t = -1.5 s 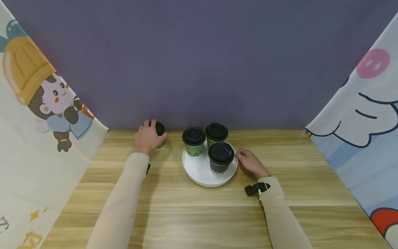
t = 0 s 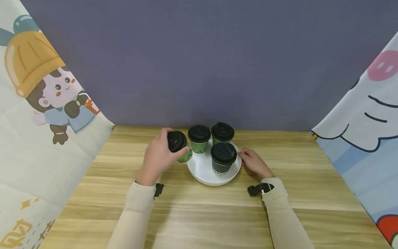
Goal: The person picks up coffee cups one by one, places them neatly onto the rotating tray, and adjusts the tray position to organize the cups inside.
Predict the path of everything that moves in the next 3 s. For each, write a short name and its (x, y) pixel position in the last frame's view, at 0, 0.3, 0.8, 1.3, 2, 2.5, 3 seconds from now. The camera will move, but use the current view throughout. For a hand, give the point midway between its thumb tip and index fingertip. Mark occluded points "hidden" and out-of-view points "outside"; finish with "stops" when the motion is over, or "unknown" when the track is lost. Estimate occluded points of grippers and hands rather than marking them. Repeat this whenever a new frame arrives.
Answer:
green coffee cup with black lid: (179, 146) (186, 149) (180, 169) (178, 176) (183, 179) (183, 176) (183, 175)
left hand: (181, 140) (189, 144) (186, 165) (185, 172) (189, 176) (189, 171) (189, 170)
right hand: (242, 157) (242, 157) (236, 179) (231, 183) (233, 184) (232, 178) (232, 179)

